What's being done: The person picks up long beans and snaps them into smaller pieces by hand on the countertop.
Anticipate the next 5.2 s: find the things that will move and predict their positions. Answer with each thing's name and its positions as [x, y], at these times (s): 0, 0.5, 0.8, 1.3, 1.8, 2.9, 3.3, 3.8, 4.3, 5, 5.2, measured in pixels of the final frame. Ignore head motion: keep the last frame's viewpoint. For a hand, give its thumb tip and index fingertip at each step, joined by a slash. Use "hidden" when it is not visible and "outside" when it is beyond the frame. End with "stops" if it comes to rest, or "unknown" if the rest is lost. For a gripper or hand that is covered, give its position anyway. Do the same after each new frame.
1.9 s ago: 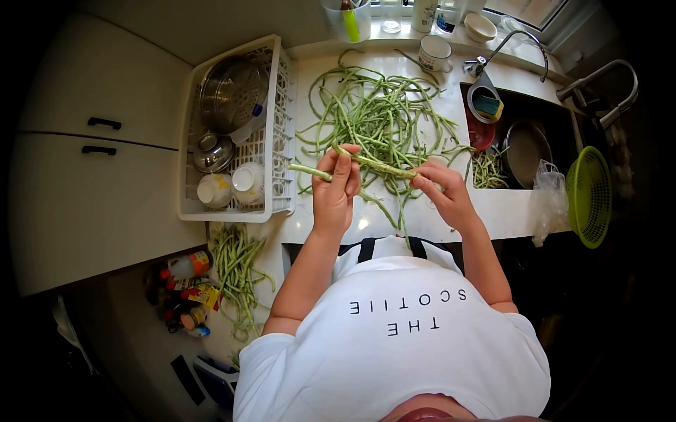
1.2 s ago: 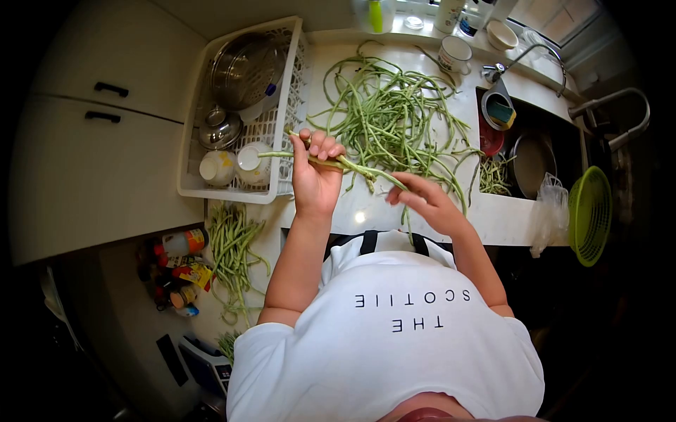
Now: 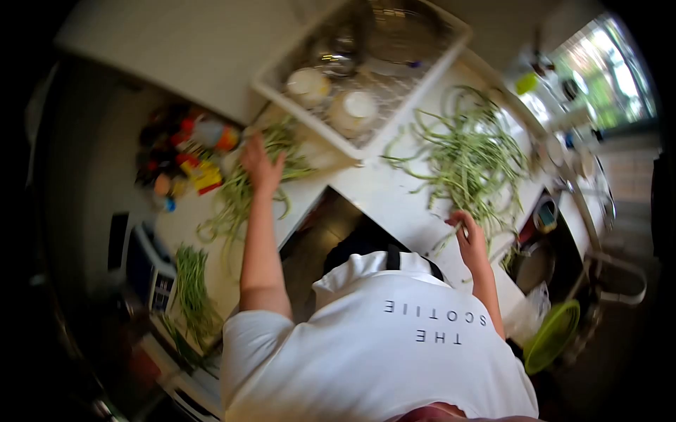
slender green long bean: hidden [529, 232] [512, 236] [513, 225] [497, 240] [498, 228] [499, 208] [489, 192] [474, 180] [466, 184] [461, 174]
left hand: [282, 153]/[256, 133] [424, 200]/[429, 196] [478, 179]/[485, 178] [479, 185]/[483, 180] [481, 222]/[483, 203] [502, 222]/[500, 224] [488, 164]/[495, 177] [477, 131]/[485, 135] [423, 105]/[428, 106] [428, 102]/[435, 107] [432, 103]/[436, 109]
right hand: [460, 227]/[455, 215] [539, 232]/[522, 225] [518, 237]/[501, 232] [542, 250]/[535, 238] [521, 248]/[517, 243] [508, 236]/[504, 239] [550, 265]/[546, 265] [508, 240]/[505, 228] [497, 236]/[480, 230] [486, 234]/[476, 234] [479, 234]/[466, 230]

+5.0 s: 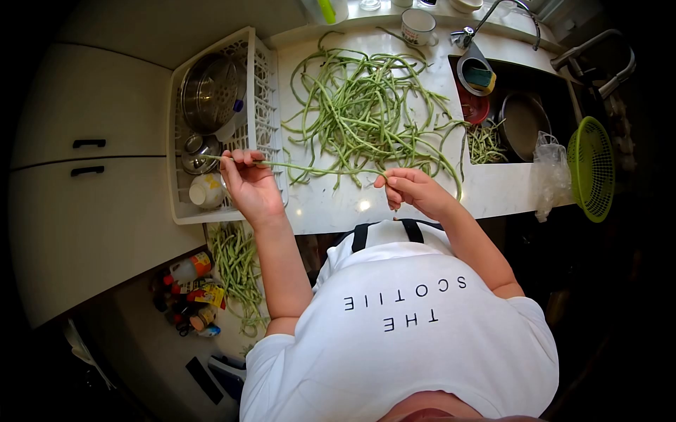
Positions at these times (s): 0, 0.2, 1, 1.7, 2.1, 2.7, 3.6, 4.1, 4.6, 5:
slender green long bean: [312, 170] [303, 167] [275, 173] [305, 191] [322, 188] [318, 173] [302, 175] [314, 174] [298, 172] [326, 193]
thin dark green long bean: [462, 128] [462, 128] [462, 128] [472, 134] [477, 135] [365, 170] [337, 167] [338, 167] [339, 158] [358, 198]
left hand: [221, 160]/[228, 157] [221, 159]/[228, 158] [245, 158]/[251, 160] [269, 155]/[276, 172] [319, 152]/[344, 156] [315, 141]/[330, 133] [288, 143]/[292, 137] [317, 144]/[320, 135] [306, 136]/[311, 126] [364, 171]/[367, 162]
right hand: [390, 178]/[380, 187] [389, 181]/[376, 188] [482, 135]/[488, 119] [472, 151]/[476, 153] [478, 144]/[474, 145] [401, 185]/[398, 178] [418, 172]/[414, 161] [364, 174]/[342, 159] [380, 180]/[372, 191] [402, 162]/[397, 138]

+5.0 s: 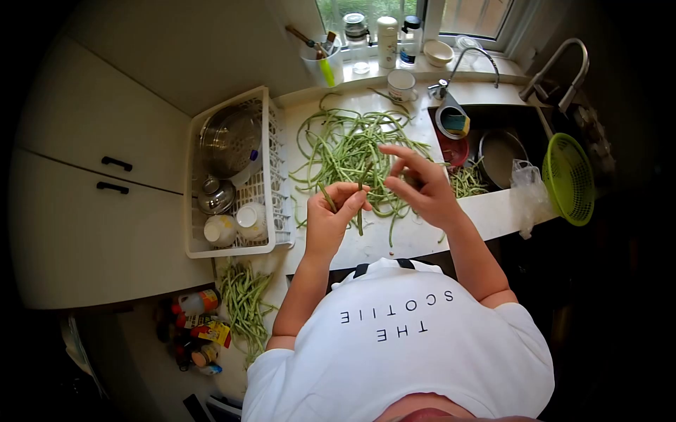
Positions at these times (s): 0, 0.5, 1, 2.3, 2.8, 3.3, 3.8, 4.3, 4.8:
slender green long bean: [336, 211] [350, 223] [367, 234] hidden hidden hidden hidden [279, 158] [254, 173]
thin dark green long bean: [361, 200] [368, 219] [419, 232] hidden hidden hidden hidden hidden hidden
pale green long bean: hidden hidden hidden [396, 116] [361, 140] [374, 148] [351, 143] [330, 148] [319, 160]
left hand: [363, 193]/[365, 187] [370, 220]/[368, 223] [381, 225]/[381, 235] [370, 142]/[377, 127] [358, 143]/[361, 138] [376, 154]/[372, 148] [340, 139]/[346, 140] [259, 128]/[276, 125] [199, 164]/[203, 154]
right hand: [389, 183]/[384, 167] [383, 222]/[379, 215] [419, 204]/[413, 209] [395, 138]/[380, 113] [376, 144]/[370, 134] [389, 150]/[388, 150] [422, 120]/[427, 143] [383, 159]/[397, 161] [437, 161]/[448, 164]

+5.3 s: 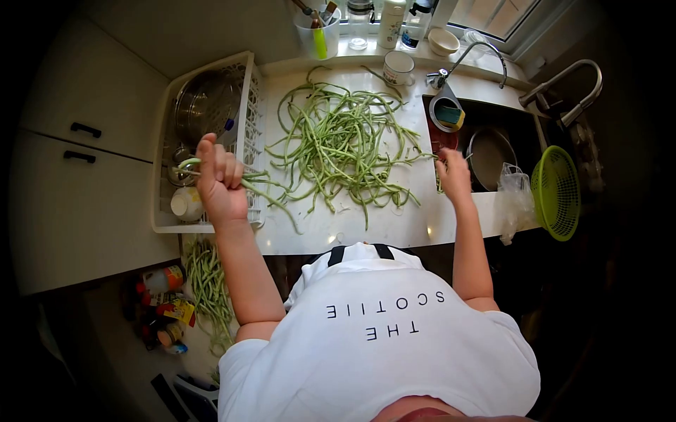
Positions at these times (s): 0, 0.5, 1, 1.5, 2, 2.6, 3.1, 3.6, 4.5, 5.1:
slender green long bean: [243, 183] [246, 191] [266, 190] hidden hidden [255, 155] [243, 157] [212, 186] hidden hidden
pale green long bean: [249, 180] [251, 195] [270, 193] [336, 151] [332, 144] [253, 150] [254, 156] [219, 186] [295, 164] [276, 157]
thick light green long bean: hidden [380, 187] [381, 170] [366, 125] [376, 107] [297, 130] [275, 150] [211, 180] [299, 154] [277, 147]
left hand: [197, 148]/[213, 135] [219, 153]/[241, 146] [248, 149]/[269, 145] [357, 131]/[364, 115] [354, 131]/[362, 116] [217, 114]/[235, 96] [186, 131]/[188, 126] [154, 165]/[160, 153] [328, 156]/[329, 144] [305, 136]/[308, 126]
right hand: [440, 159]/[443, 149] [378, 174]/[378, 174] [381, 161]/[379, 160] [369, 127]/[363, 129] [398, 109]/[393, 95] [369, 155]/[357, 158] [371, 167]/[365, 161] [340, 184]/[333, 176] [338, 197]/[351, 175] [360, 173]/[337, 178]

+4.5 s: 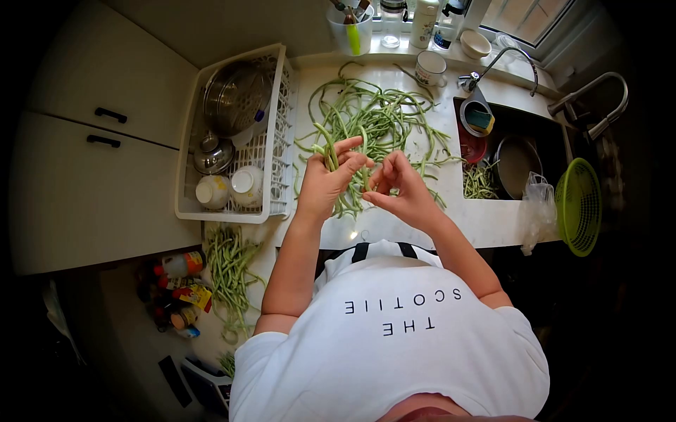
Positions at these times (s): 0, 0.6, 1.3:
pale green long bean: [327, 160] [309, 152] [321, 161]
thick light green long bean: [332, 151] [311, 143] [321, 152]
curved light green long bean: [367, 181] [361, 175] [373, 150]
left hand: [361, 155]/[362, 142] [340, 133]/[343, 123] [356, 145]/[353, 138]
right hand: [368, 196]/[383, 175] [392, 174]/[368, 177] [400, 157]/[396, 167]

